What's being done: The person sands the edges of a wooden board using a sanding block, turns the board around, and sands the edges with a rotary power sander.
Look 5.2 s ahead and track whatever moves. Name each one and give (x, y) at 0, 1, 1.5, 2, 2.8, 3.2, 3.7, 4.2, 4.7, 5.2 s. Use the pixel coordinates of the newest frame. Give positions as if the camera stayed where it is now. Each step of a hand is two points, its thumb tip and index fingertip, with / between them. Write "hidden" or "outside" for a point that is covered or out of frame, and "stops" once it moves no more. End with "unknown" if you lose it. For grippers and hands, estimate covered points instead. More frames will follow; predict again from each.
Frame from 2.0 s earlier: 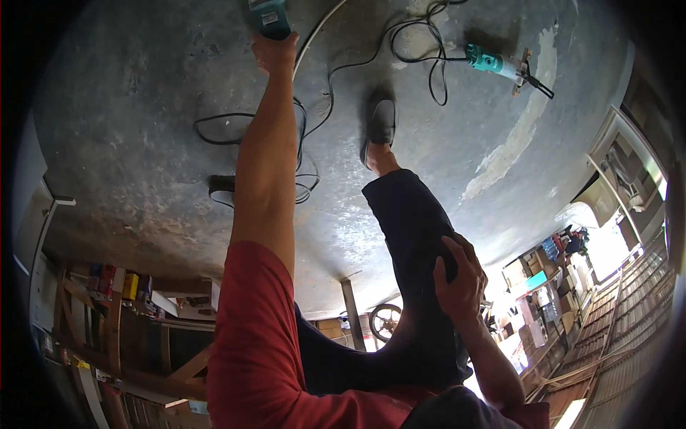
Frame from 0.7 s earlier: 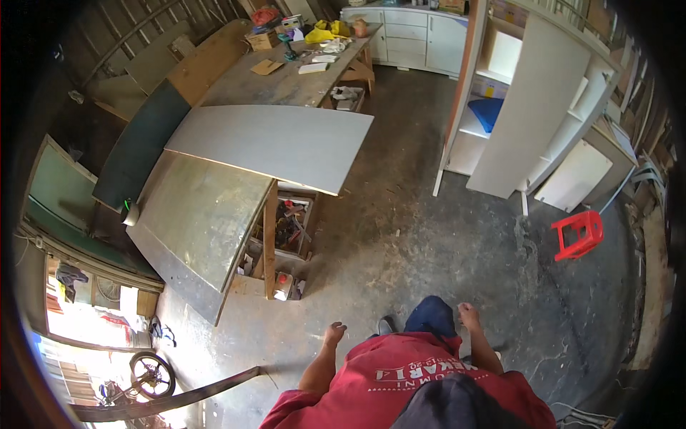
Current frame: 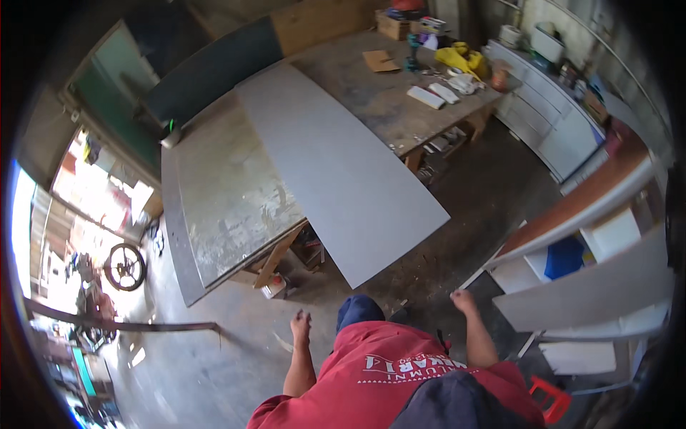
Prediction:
white sanding block: (444, 93) (444, 93) (433, 89) (464, 140) (400, 244) (476, 208) (455, 215) (409, 260) (377, 283) (361, 290)
left hand: (309, 311)/(304, 307) (367, 213)/(345, 203) (362, 212)/(340, 203) (362, 223)/(345, 209) (351, 209)/(343, 192) (354, 209)/(347, 191) (368, 207)/(361, 185) (378, 214)/(373, 188) (378, 212)/(374, 189) (373, 210)/(369, 186)
right hand: (452, 295)/(455, 294) (436, 100)/(439, 95) (430, 100)/(433, 94) (469, 140)/(459, 135) (395, 268)/(397, 255) (473, 215)/(481, 209) (467, 217)/(473, 216) (409, 267)/(414, 264) (380, 285)/(391, 282) (375, 284)/(386, 280)

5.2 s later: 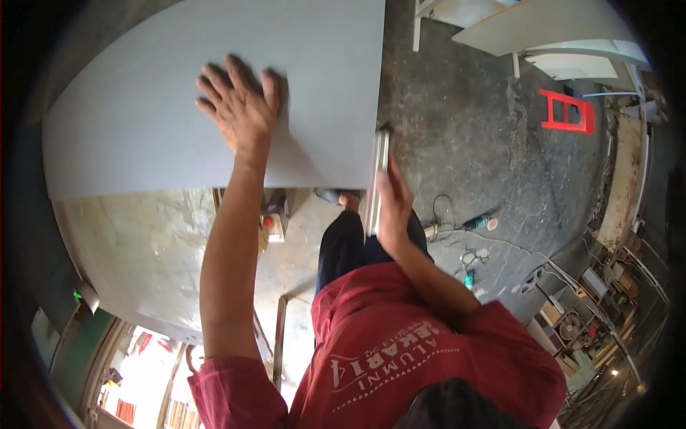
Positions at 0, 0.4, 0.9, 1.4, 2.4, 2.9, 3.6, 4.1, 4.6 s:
long grey and white laminated wooden board: (214, 107) (214, 107) (214, 107) (214, 107) (214, 107) (214, 107) (214, 107) (164, 90) (148, 124)
white sanding block: (377, 182) (386, 39) (389, 66) (434, 163) (381, 169) outside outside outside outside
right hand: (382, 154)/(385, 132) (399, 24)/(398, 18) (393, 51)/(399, 43) (428, 151)/(427, 139) (397, 172)/(383, 176) outside outside outside/(311, 6) outside

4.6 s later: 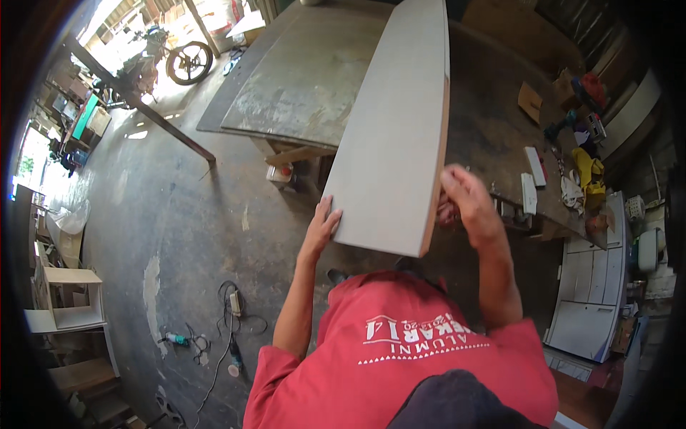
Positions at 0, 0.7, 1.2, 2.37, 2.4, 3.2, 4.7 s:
long grey and white laminated wooden board: (397, 129) (321, 121) (321, 112) (315, 160) (314, 162) (313, 165) (309, 146)
left hand: (340, 213)/(331, 194) (280, 207)/(285, 191) (293, 197)/(291, 189) (274, 219)/(278, 215) (282, 223)/(286, 220) (312, 232)/(316, 235) (268, 150)/(277, 140)
right hand: (444, 174)/(433, 186) (317, 204)/(319, 162) (318, 204)/(321, 165) (392, 235)/(392, 235) (401, 242)/(401, 241) (414, 272)/(416, 268) (244, 298)/(244, 299)

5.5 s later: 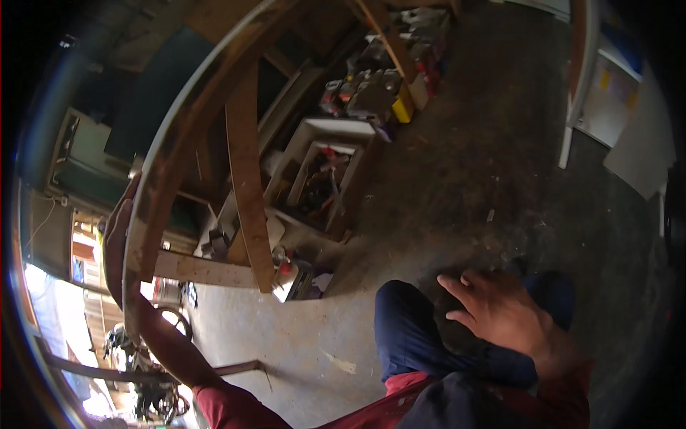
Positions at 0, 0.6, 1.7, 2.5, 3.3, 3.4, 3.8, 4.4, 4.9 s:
long grey and white laminated wooden board: (182, 118) (160, 154) stops
teal rotary power sander with yellow disc: outside outside outside hidden (594, 362) (604, 338) (462, 415) outside outside
left hand: (124, 223)/(132, 196) (170, 198)/(158, 161) (279, 82)/(280, 53) (122, 201)/(127, 182) (108, 208)/(111, 190) (120, 254)/(118, 241) (485, 339)/(491, 299) (442, 373)/(457, 335) (453, 363)/(449, 353)
right hand: (451, 315)/(447, 279) (582, 333)/(591, 322) (488, 421)/(490, 428) (549, 378)/(554, 379) (572, 368)/(582, 360) (578, 356)/(595, 342) (487, 347)/(526, 315) (458, 390)/(459, 347) (492, 347)/(521, 299)

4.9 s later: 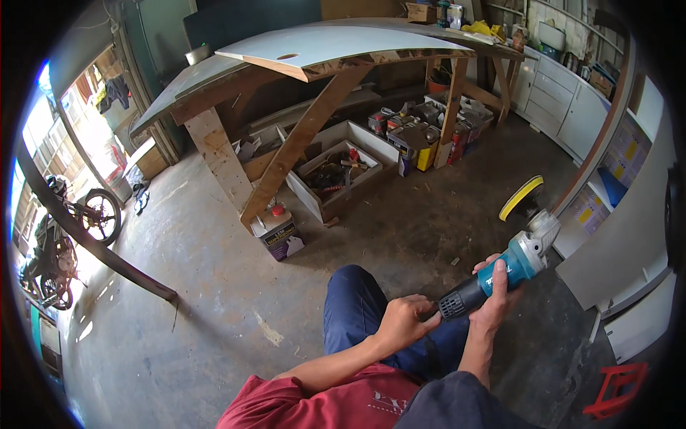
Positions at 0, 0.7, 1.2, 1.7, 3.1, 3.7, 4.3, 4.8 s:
long grey and white laminated wooden board: (338, 45) (338, 45) (322, 45) (322, 45) (320, 45) (314, 45) (323, 44) (324, 46)
teal rotary power sander with yellow disc: (512, 264) (509, 234) (480, 109) (468, 92) (464, 91) (466, 99) (472, 101) (451, 95)
left hand: (437, 315)/(434, 307) (266, 98)/(273, 88) (271, 53)/(287, 46) (274, 52)/(289, 49) (277, 52)/(292, 48) (278, 54)/(284, 61) (275, 52)/(290, 47) (273, 53)/(288, 47)
right hand: (499, 261)/(509, 250) (495, 247)/(505, 228) (456, 122)/(468, 103) (429, 115)/(451, 93) (426, 115)/(447, 90) (429, 129)/(451, 98) (444, 127)/(461, 99) (419, 123)/(439, 89)

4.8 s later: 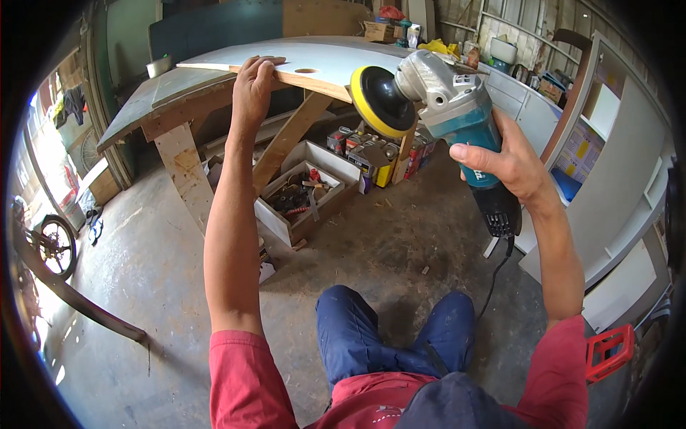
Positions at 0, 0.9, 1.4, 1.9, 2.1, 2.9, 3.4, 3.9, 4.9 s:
long grey and white laminated wooden board: (311, 62) (360, 60) (328, 69) (310, 70) (309, 70) (312, 72) (305, 71) stops
teal rotary power sander with yellow disc: (463, 123) (513, 205) (519, 156) (493, 122) (491, 119) (487, 117) (477, 112) (490, 118) (494, 118)
left hand: (269, 64)/(282, 60) (317, 95)/(331, 67) (239, 109)/(230, 78) (238, 109)/(222, 87) (246, 118)/(222, 86) (242, 109)/(227, 85) (244, 103)/(231, 83) (247, 101)/(239, 78) (245, 111)/(231, 82)
right hand: (458, 152)/(453, 118) (507, 213)/(507, 200) (514, 160)/(513, 152) (487, 128)/(484, 119) (484, 126)/(481, 118) (482, 124)/(481, 116) (470, 121)/(468, 106) (484, 124)/(485, 119) (490, 123)/(490, 120)

